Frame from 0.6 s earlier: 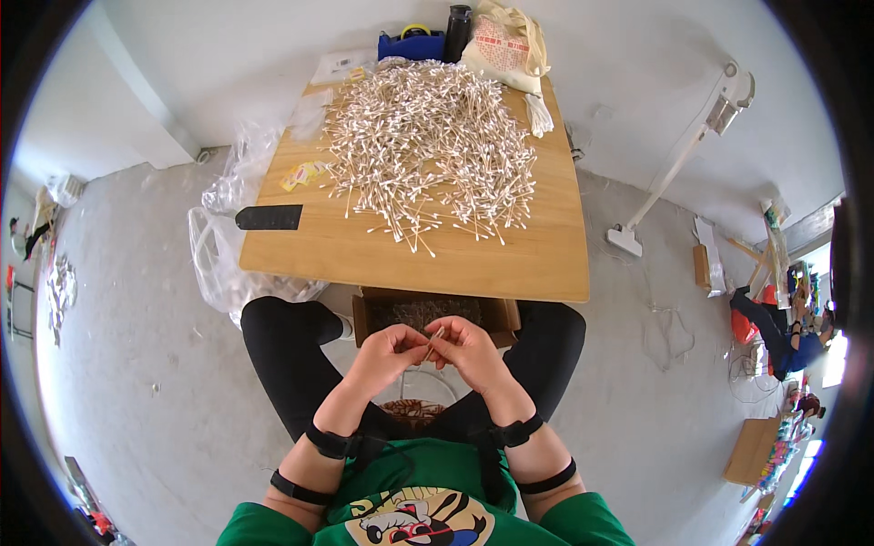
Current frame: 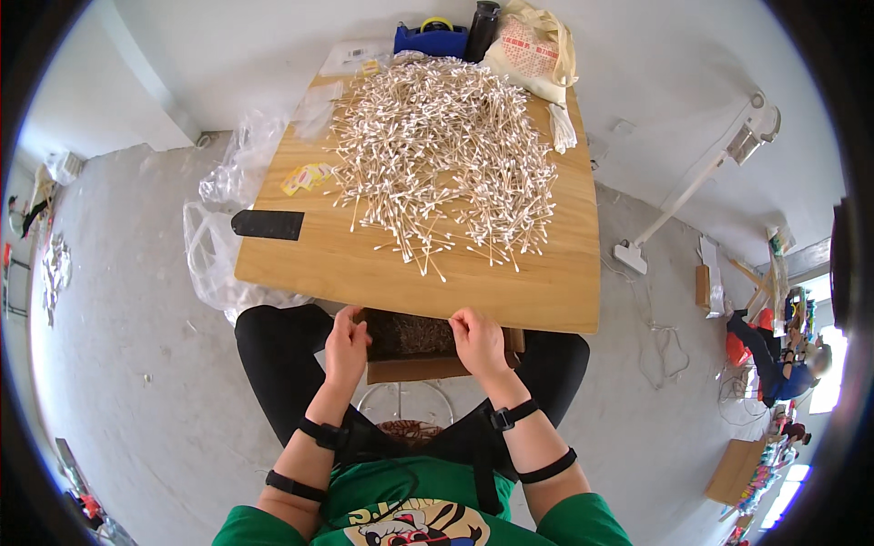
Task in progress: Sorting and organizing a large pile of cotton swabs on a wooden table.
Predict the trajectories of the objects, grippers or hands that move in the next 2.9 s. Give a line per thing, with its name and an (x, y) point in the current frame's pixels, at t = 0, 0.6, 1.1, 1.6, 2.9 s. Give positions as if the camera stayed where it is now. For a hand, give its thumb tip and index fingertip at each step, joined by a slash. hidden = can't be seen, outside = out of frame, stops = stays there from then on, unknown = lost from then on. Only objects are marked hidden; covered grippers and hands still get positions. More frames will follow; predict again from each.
white-tipped wooden cotton swab: (434, 268) (434, 268) hidden hidden (404, 262)
left hand: (367, 321)/(364, 317) (357, 314)/(365, 308) (425, 265)/(408, 266) (428, 256)/(411, 255) (393, 272)/(404, 269)
right hand: (451, 323)/(454, 317) (437, 309)/(443, 302) (438, 266)/(445, 264) (446, 260)/(453, 261) (457, 262)/(458, 260)

